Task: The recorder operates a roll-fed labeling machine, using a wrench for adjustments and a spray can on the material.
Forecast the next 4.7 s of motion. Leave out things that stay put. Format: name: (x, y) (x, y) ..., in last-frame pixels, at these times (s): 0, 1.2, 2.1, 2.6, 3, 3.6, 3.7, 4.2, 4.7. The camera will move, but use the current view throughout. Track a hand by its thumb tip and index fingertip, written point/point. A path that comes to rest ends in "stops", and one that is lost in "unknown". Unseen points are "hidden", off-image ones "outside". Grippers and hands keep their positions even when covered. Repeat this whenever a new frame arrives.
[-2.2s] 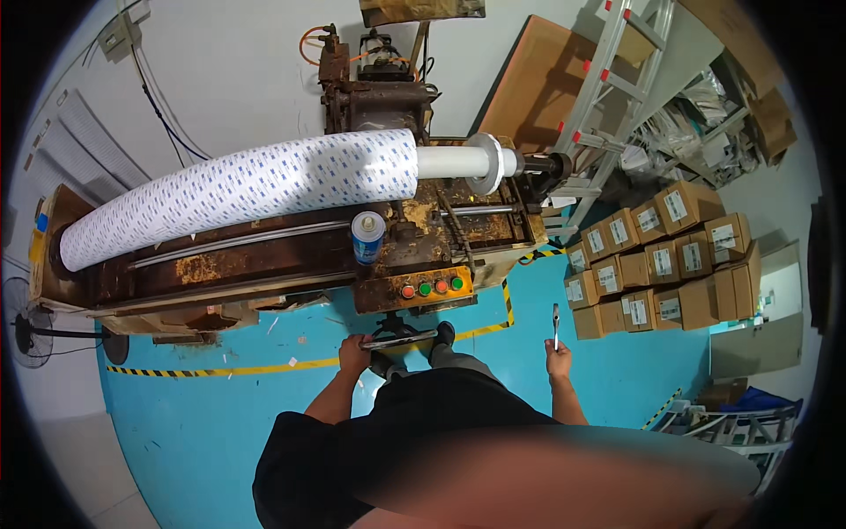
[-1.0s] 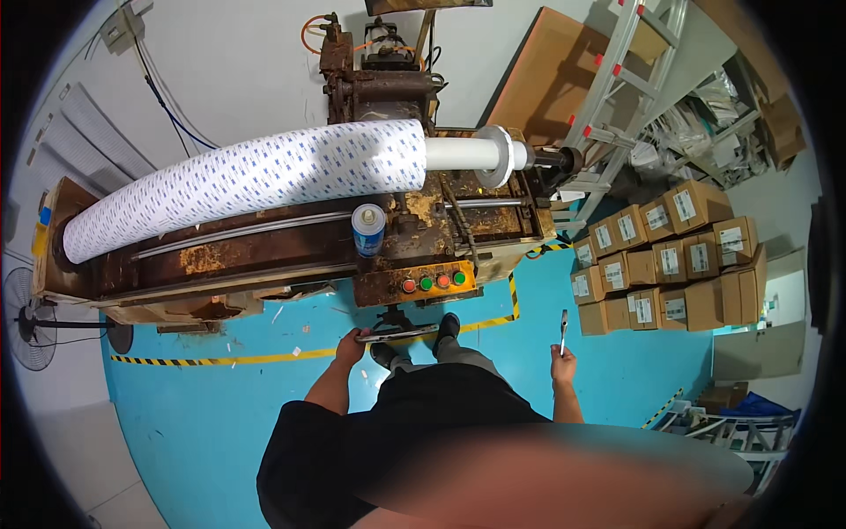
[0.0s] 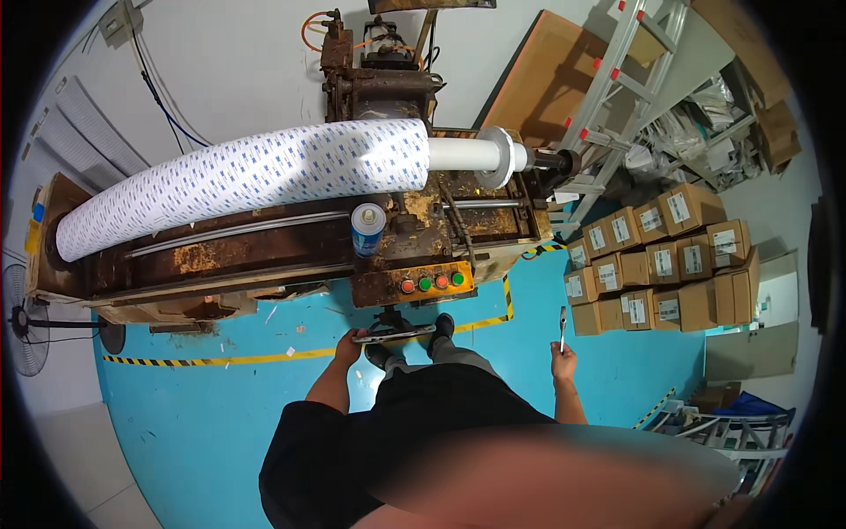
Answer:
silver adjustable wrench: (562, 329) (558, 329) (556, 328) (545, 336) (504, 265) (458, 206) (455, 208) (462, 226) (457, 205)
left hand: (364, 330)/(363, 333) (365, 330)/(362, 334) (365, 330)/(360, 333) (361, 334)/(357, 335) (360, 338)/(352, 335) (358, 352)/(345, 343) stops
right hand: (552, 344)/(551, 348) (549, 343)/(547, 347) (546, 341)/(545, 345) (538, 339)/(538, 344) (502, 275)/(505, 269) (459, 207)/(453, 197) (458, 209)/(452, 199) (455, 231)/(459, 220) (460, 207)/(455, 196)

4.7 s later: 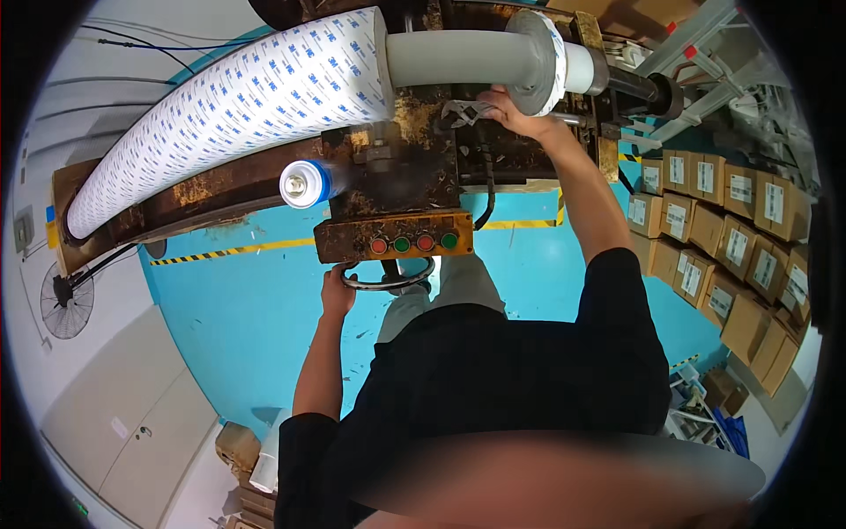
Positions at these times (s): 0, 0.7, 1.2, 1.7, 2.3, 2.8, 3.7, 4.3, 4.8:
silver adjustable wrench: (484, 112) (474, 114) (479, 123) (485, 116) (470, 174) (426, 177) stops
blue and white spray can: (313, 183) (313, 183) (313, 183) (313, 183) (235, 244) (221, 268) (162, 276) (167, 291) (135, 294)
left hand: (355, 277)/(345, 264) (352, 276)/(342, 266) (354, 283)/(345, 271) (343, 210)/(284, 181) (263, 255)/(217, 219) (241, 280)/(202, 242) (177, 294)/(158, 253) (178, 309)/(161, 262) (132, 308)/(114, 240)
right hand: (490, 114)/(484, 97) (479, 118)/(470, 100) (483, 131)/(476, 112) (493, 122)/(487, 105) (474, 184)/(467, 163) (452, 209)/(441, 198) (454, 261)/(457, 243) (422, 260)/(430, 244) (167, 314)/(183, 276)

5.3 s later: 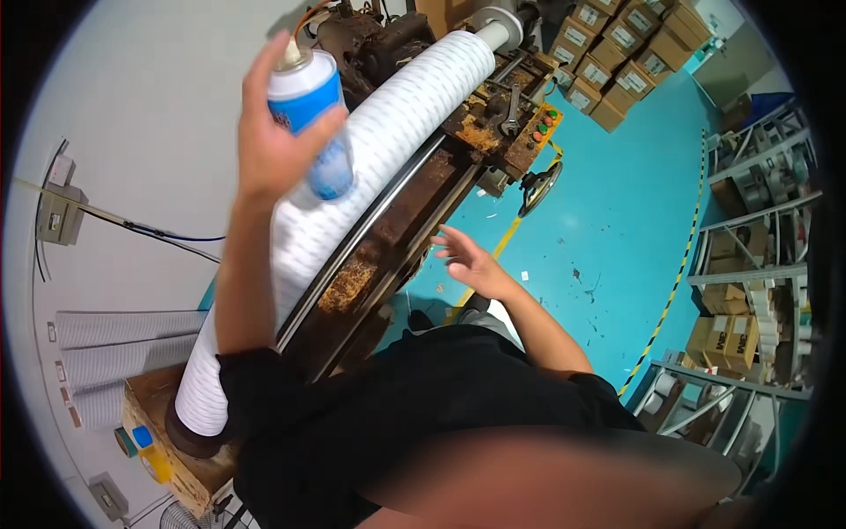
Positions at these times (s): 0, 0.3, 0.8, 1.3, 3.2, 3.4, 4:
blue and white spray can: (312, 122) (319, 91) (341, 82) (334, 81) (355, 79) stops
left hand: (343, 121)/(294, 48) (331, 95)/(344, 53) (346, 94)/(361, 58) (340, 93)/(354, 62) (356, 91)/(374, 60) stops
right hand: (453, 273)/(446, 229) (519, 301)/(518, 300) (529, 355)/(528, 357) (533, 349)/(535, 348) (529, 354)/(530, 351) (540, 330)/(540, 327) (535, 167)/(536, 157)

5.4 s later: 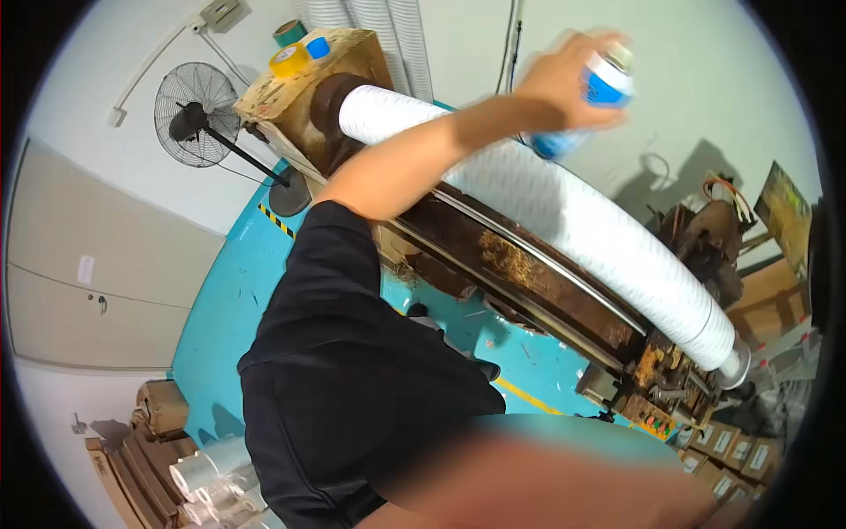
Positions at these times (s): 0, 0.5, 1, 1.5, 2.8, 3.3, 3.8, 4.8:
blue and white spray can: (591, 98) (256, 32) (270, 37) (280, 39) stops
left hand: (622, 124)/(616, 46) (270, 12)/(237, 8) (276, 25)/(259, 22) outside (546, 225)/(570, 191) (575, 231)/(584, 187) (689, 353)/(725, 326) (686, 377)/(662, 367)
right hand: (537, 445)/(541, 443) (472, 434)/(473, 434) (439, 422)/(448, 420) (417, 430)/(424, 433) (438, 491)/(438, 488) (522, 507)/(524, 505) (633, 492)/(635, 489) (700, 396)/(696, 402)

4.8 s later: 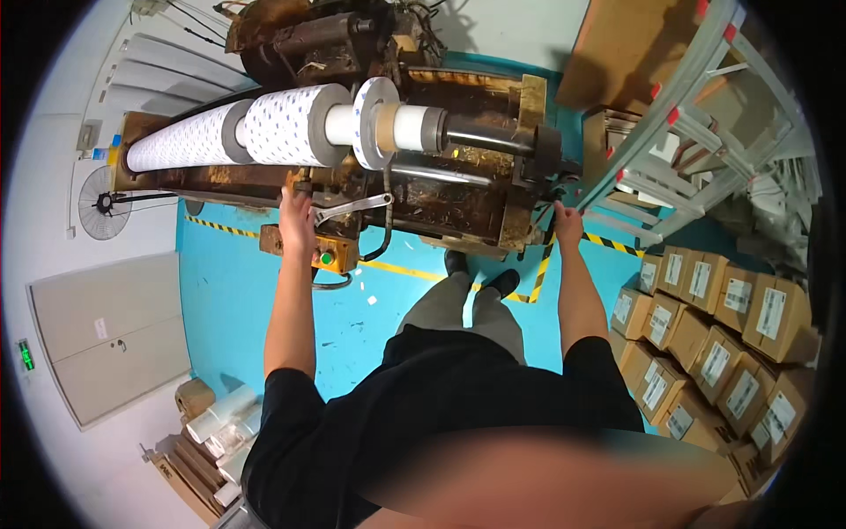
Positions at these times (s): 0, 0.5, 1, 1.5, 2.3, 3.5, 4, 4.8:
wide section of printed tape roll: (296, 127) (297, 129) (314, 131) (325, 129) stops
left hand: (281, 190)/(292, 190) (259, 161)/(274, 127) (279, 156)/(295, 129) (287, 155)/(310, 121) (286, 155)/(303, 123) (411, 174)/(373, 165) (408, 156)/(373, 146) (410, 159)/(378, 147)
right hand: (556, 203)/(561, 214) (589, 205)/(601, 187) (407, 155)/(410, 93) (404, 156)/(401, 106) (396, 149)/(388, 82) (397, 98)/(375, 108) stops

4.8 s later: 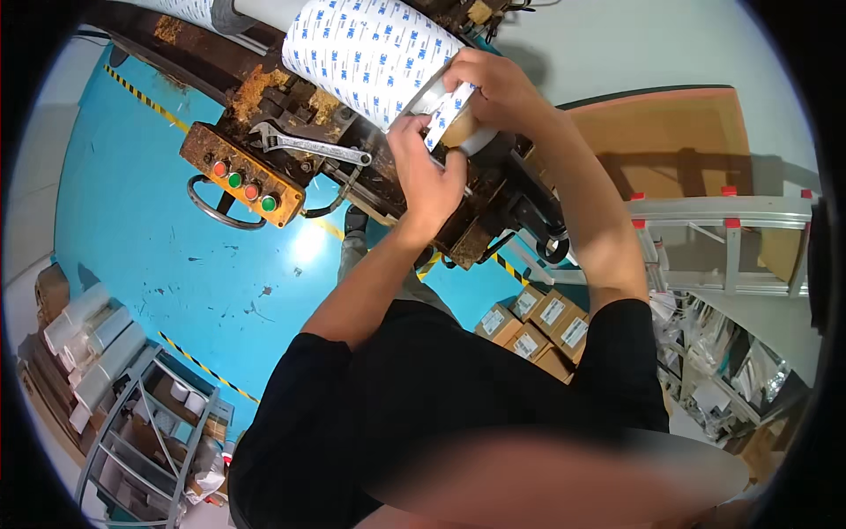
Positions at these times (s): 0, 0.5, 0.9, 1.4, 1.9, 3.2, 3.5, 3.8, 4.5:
narrow printed tape roll: (449, 114) (459, 123) (461, 128) (464, 134) (458, 123) (471, 132) (483, 146) stops
left hand: (448, 151)/(427, 118) (454, 156)/(437, 126) (456, 151)/(438, 128) (459, 156)/(443, 135) (452, 151)/(411, 114) (465, 163)/(445, 140) (477, 175)/(461, 153) (480, 189)/(465, 153) (425, 124)/(428, 114)
right hand: (480, 87)/(455, 83) (486, 101)/(466, 93) (486, 108)/(470, 98) (482, 109)/(467, 101) (490, 98)/(474, 88) (509, 122)/(489, 103) (521, 139)/(497, 116) (509, 158)/(487, 117) (513, 158)/(495, 117)

